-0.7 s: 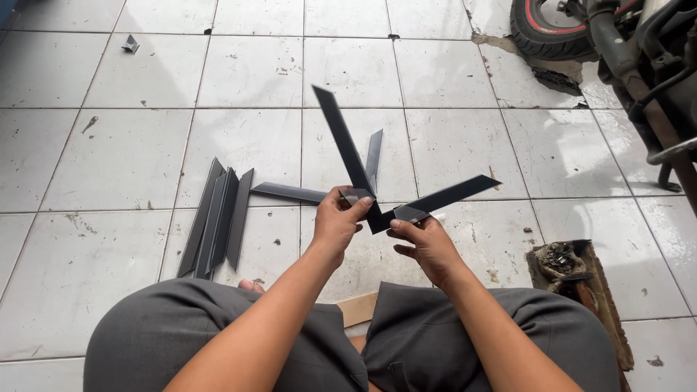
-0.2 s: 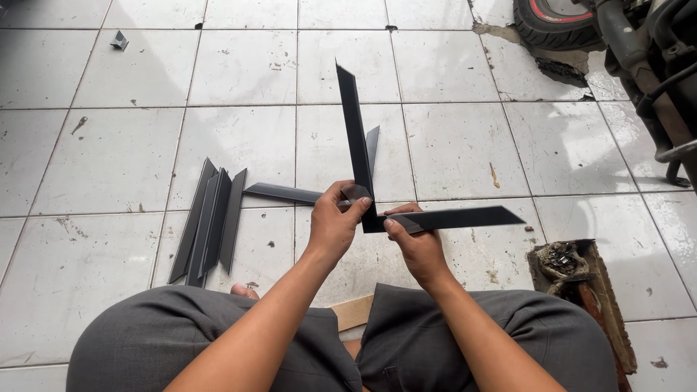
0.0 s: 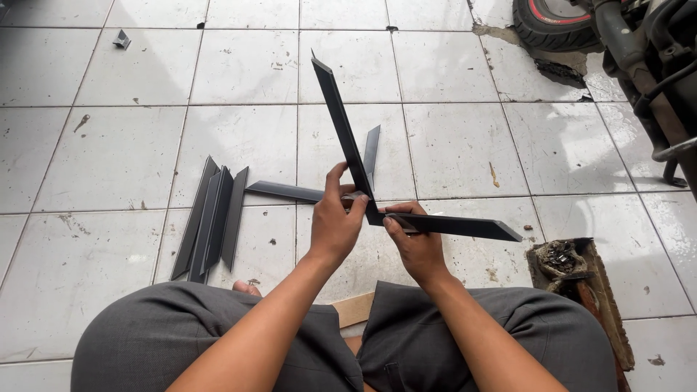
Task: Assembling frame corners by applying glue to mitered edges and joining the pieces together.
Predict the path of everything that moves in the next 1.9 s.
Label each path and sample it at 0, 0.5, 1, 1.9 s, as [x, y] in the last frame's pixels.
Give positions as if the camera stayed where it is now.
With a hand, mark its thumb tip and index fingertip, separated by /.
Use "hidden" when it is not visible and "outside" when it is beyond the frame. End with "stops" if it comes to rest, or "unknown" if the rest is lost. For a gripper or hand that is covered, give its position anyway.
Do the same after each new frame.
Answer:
black L-shaped frame corner: [371, 209] [360, 213] [354, 213] [362, 215]
small white glue bottle: hidden [434, 222] [434, 222] [396, 230]
left hand: [363, 198]/[344, 164] [366, 231]/[362, 188] [353, 229]/[357, 193] [358, 232]/[369, 196]
right hand: [383, 219]/[385, 214] [369, 231]/[367, 208] [447, 220]/[458, 202] [396, 246]/[392, 235]

